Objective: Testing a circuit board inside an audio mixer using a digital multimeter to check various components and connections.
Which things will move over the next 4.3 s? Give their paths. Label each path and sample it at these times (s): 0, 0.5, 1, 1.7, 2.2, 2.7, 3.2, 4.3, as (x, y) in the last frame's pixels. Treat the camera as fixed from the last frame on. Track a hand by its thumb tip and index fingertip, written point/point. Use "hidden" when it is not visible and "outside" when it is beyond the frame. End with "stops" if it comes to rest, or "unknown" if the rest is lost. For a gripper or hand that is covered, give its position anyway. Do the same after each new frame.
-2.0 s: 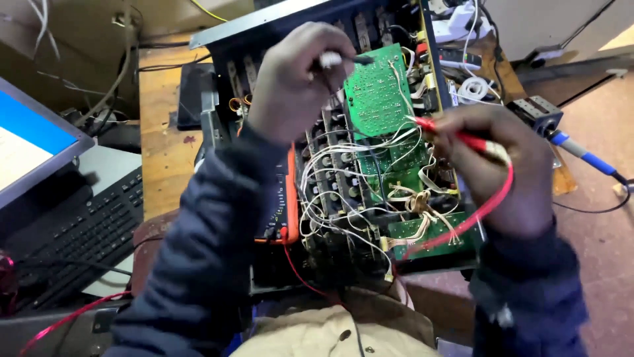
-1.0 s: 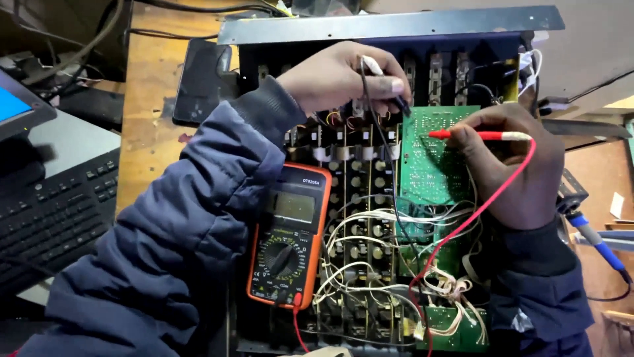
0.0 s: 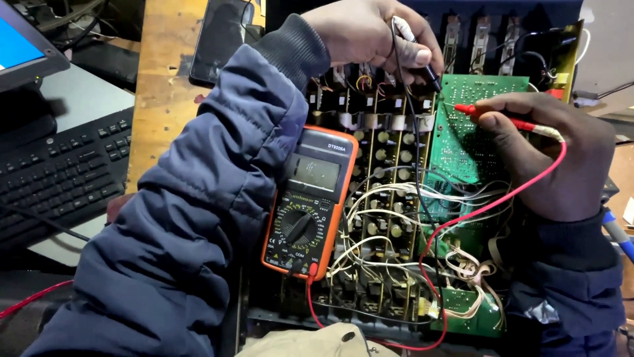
black multimeter probe: (419, 57) (417, 55) (417, 57) (418, 58) (420, 59) (421, 60) (422, 60) (431, 62)
left hand: (434, 61)/(439, 69) (432, 62)/(436, 69) (430, 64)/(435, 69) (432, 61)/(436, 68) (433, 63)/(439, 68) (434, 65)/(441, 71) (438, 67)/(442, 74) (452, 63)/(444, 74)

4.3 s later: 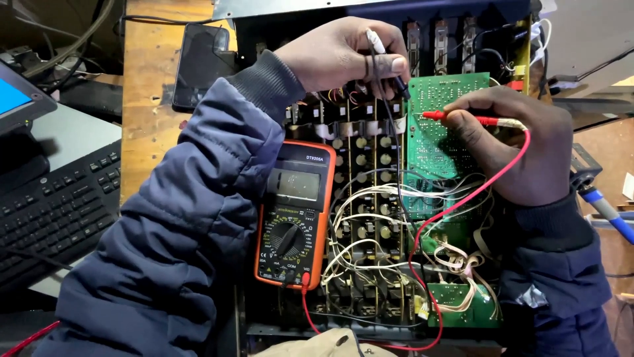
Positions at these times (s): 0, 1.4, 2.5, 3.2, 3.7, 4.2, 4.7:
red multimeter probe: (475, 119) (475, 118) (494, 114) (491, 121) stops
black multimeter probe: (390, 66) (390, 69) (393, 70) (394, 77) (394, 81) stops
left hand: (409, 66)/(406, 77) (410, 74)/(404, 79) (410, 70)/(412, 79) (411, 81)/(411, 88) (410, 84)/(412, 93) stops
right hand: (447, 113)/(451, 110) (450, 114)/(452, 110) (470, 99)/(469, 100) (459, 114)/(458, 117) stops

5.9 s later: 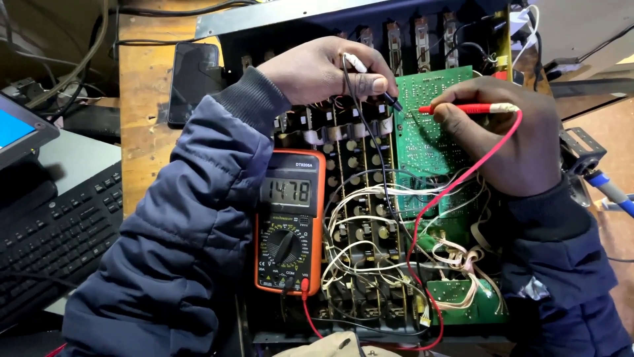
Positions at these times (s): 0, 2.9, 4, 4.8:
red multimeter probe: (469, 108) hidden (559, 356) (549, 341)
black multimeter probe: (374, 83) (328, 279) (406, 353) (414, 348)
left hand: (387, 86)/(394, 93) (339, 267)/(360, 266) (422, 344)/(446, 339) (437, 336)/(454, 328)
right hand: (440, 107)/(437, 108) outside (528, 328)/(522, 322) (520, 320)/(507, 319)

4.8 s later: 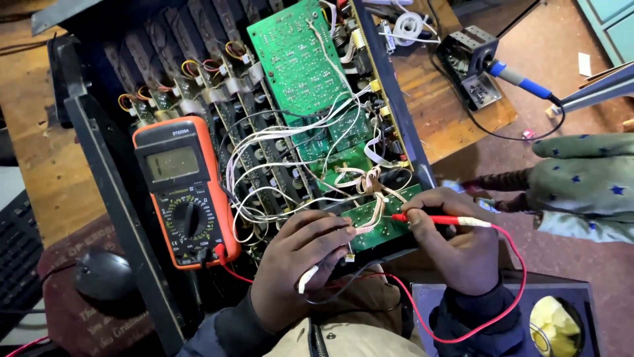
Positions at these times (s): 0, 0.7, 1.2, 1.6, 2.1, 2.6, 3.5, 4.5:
red multimeter probe: (441, 219) (337, 261) (352, 250) (351, 246) (350, 247) (350, 248) (349, 243) (333, 233)
black multimeter probe: (322, 263) (288, 277) (299, 274) (297, 275) (295, 278) (294, 281) (295, 277) hidden
black soldering iron cord: (505, 139) (505, 139) (503, 132) (502, 136) (476, 120) (552, 112) (456, 138) (426, 92)
left hand: (342, 246)/(355, 234) (320, 267)/(332, 242) (325, 252)/(338, 232) (325, 252)/(335, 233) (324, 253)/(334, 233) (324, 255)/(334, 235) (323, 252)/(333, 232) (317, 233)/(333, 222)
right hand: (413, 209)/(407, 214) (440, 226)/(402, 208) (458, 110)/(458, 98) (456, 105)/(454, 98) (473, 98)/(477, 91) (575, 119)/(583, 112) (437, 102)/(424, 97) outside

